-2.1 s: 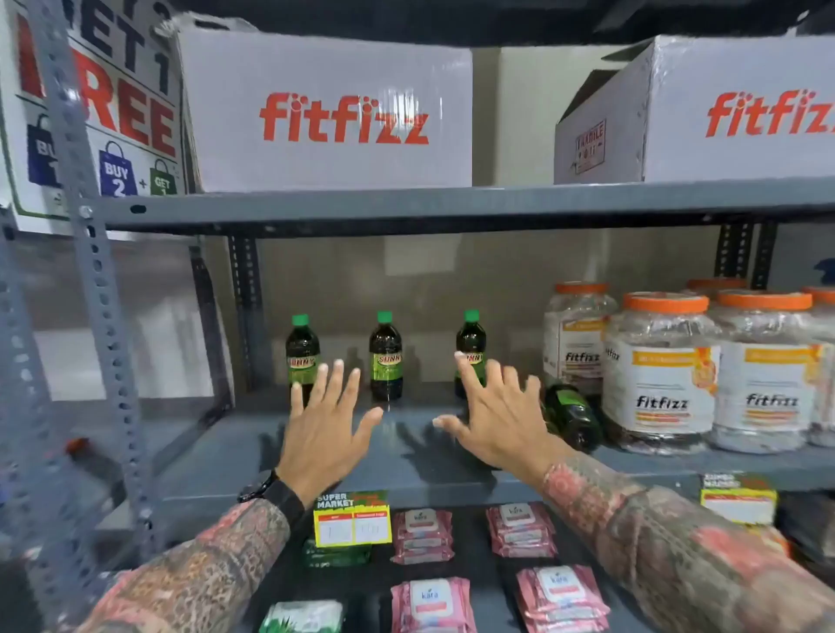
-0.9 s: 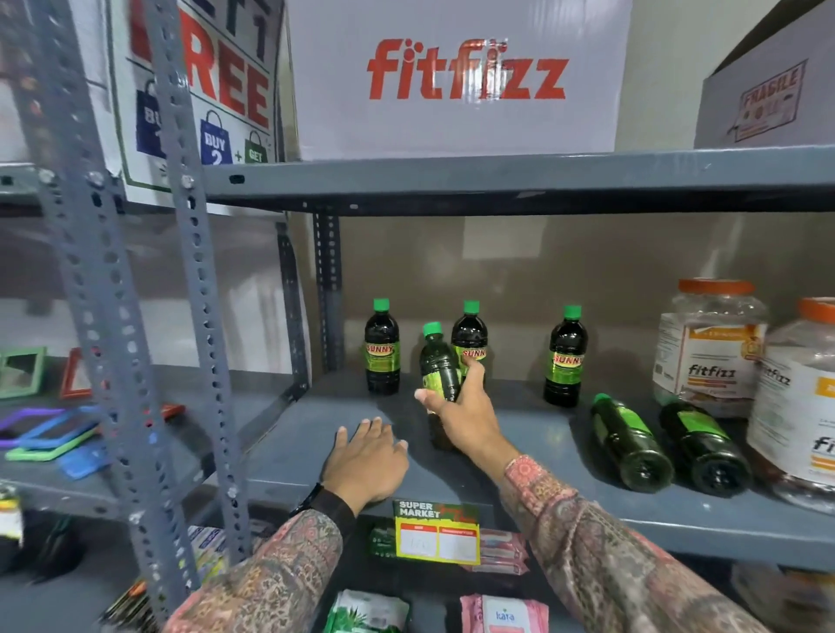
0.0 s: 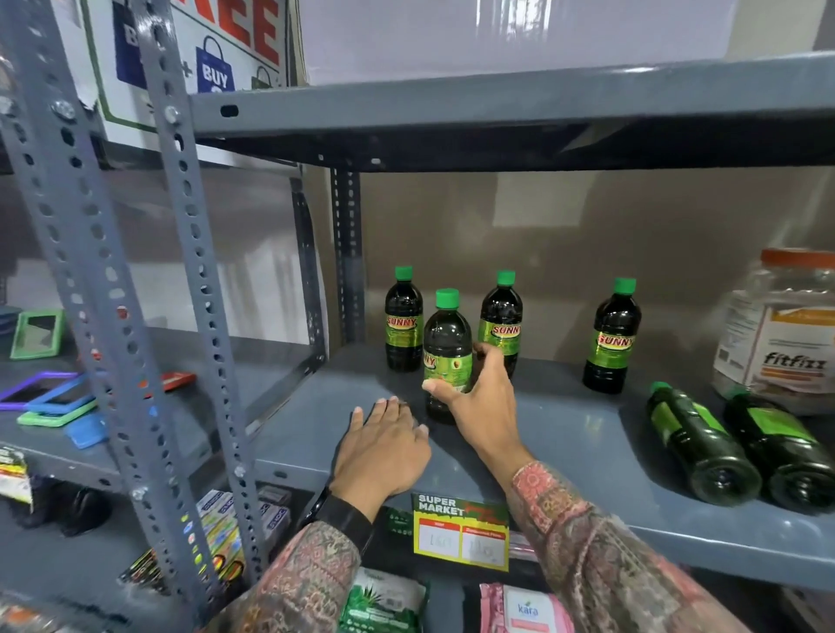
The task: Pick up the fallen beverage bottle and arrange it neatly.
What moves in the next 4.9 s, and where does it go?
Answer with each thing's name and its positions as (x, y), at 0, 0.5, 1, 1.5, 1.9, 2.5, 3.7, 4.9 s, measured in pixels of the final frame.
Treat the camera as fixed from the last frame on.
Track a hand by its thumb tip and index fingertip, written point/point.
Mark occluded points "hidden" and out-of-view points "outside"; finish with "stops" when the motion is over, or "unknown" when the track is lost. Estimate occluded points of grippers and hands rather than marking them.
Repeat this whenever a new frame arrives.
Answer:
dark Sunny bottle with green cap: (701, 444) (701, 444) (701, 444) (701, 444) (668, 438) (546, 372) (525, 364) (517, 364)
right hand: (427, 383)/(469, 348) (429, 385)/(462, 357) (427, 388)/(454, 362) (521, 409)/(541, 372) (625, 435)/(675, 408) (525, 397)/(571, 350) (505, 401)/(549, 374) (647, 412)/(697, 378)

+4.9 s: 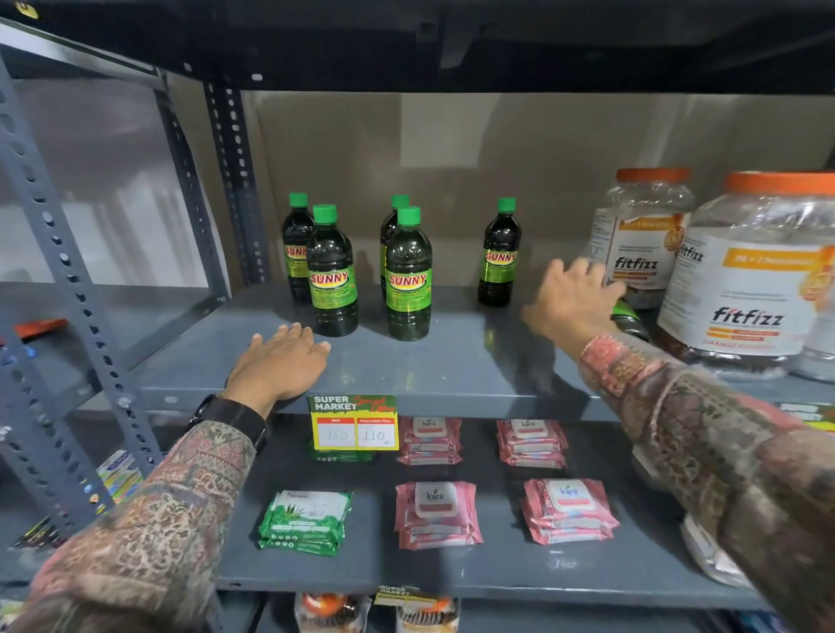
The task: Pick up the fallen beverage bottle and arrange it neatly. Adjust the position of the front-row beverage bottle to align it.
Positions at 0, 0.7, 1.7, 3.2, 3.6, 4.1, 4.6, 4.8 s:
dark Sunny bottle with green cap: (624, 320) (494, 300) (490, 276) stops
left hand: (320, 341)/(303, 324) (322, 340)/(304, 324) (322, 341)/(303, 323) (321, 341)/(305, 324) (322, 340)/(306, 323) (330, 302)/(324, 273) (330, 300)/(330, 281) (320, 309)/(322, 289)
right hand: (520, 311)/(559, 278) (476, 304)/(507, 274) (463, 304)/(504, 281) (467, 315)/(496, 277) (506, 292)/(517, 265) (319, 330)/(344, 284) (316, 326)/(342, 284) (305, 334)/(333, 289)

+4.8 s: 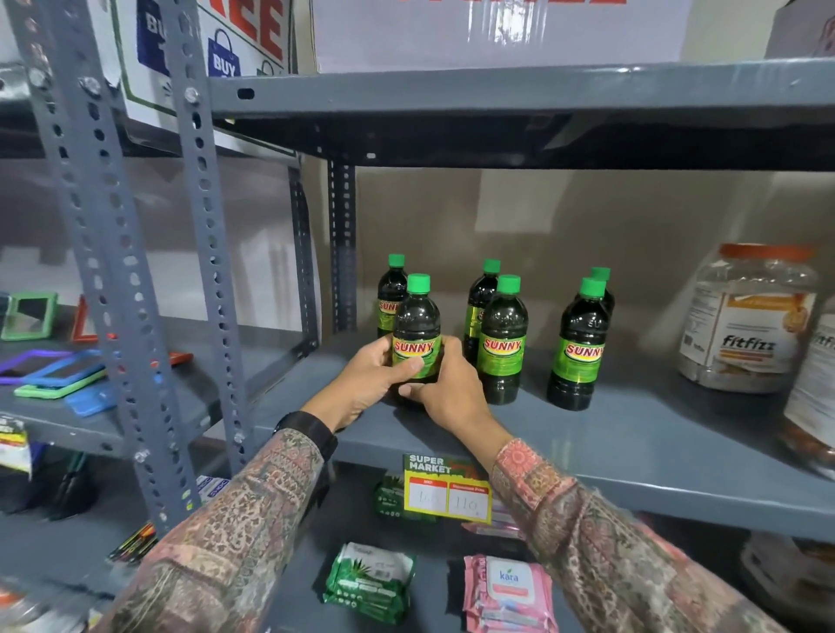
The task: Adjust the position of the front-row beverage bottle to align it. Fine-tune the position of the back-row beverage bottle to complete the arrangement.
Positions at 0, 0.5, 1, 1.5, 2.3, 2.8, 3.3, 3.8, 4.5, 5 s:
dark Sunny bottle with green cap: (502, 342) (502, 342) (503, 341) (502, 340) (505, 360) stops
dark Sunny bottle with green cap: (581, 346) (581, 346) (581, 346) (581, 346) (581, 346) (583, 342) (588, 345) (612, 365) (622, 375) (622, 375)
left hand: (417, 367)/(418, 346) (417, 378)/(411, 340) (524, 359)/(492, 320) (521, 365)/(506, 339) (524, 386)/(497, 350) (618, 368)/(549, 320) (606, 367)/(589, 342) (632, 392)/(609, 360) (561, 414)/(538, 380) (378, 352)/(364, 329)
right hand: (401, 389)/(430, 348) (405, 404)/(439, 349) (493, 394)/(537, 344) (491, 389)/(514, 355) (515, 423)/(538, 373) (576, 407)/(595, 353) (580, 405)/(595, 362) (603, 427)/(618, 379) (633, 454)/(655, 421) (400, 407)/(435, 339)

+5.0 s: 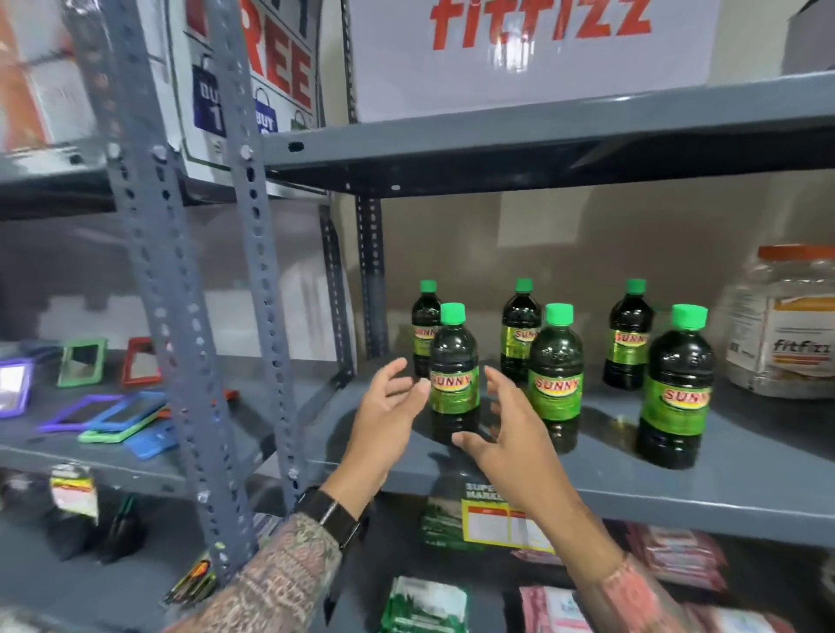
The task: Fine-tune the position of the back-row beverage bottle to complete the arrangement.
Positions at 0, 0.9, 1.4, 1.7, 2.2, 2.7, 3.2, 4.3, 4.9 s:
dark Sunny bottle with green cap: (454, 377) (416, 371) stops
dark Sunny bottle with green cap: (556, 381) (556, 381) (556, 381) (556, 381) (556, 381) (538, 376) stops
dark Sunny bottle with green cap: (677, 390) (677, 390) (677, 390) (677, 390) (677, 390) (677, 390) (677, 390) (677, 390) (694, 388)
left hand: (427, 381)/(409, 358) (402, 370)/(413, 355) (392, 363)/(417, 369) (381, 363)/(401, 362) (509, 376)/(517, 359) (513, 368)/(539, 371) (507, 369)/(531, 372) (654, 404)/(649, 368) (665, 374)/(687, 376)
right hand: (453, 435)/(482, 364) (415, 405)/(432, 356) (432, 368)/(418, 357) (434, 368)/(433, 353) (596, 389)/(609, 364) (559, 374)/(553, 362) (557, 377)/(540, 363) (739, 388)/(732, 364) (727, 376)/(702, 365)

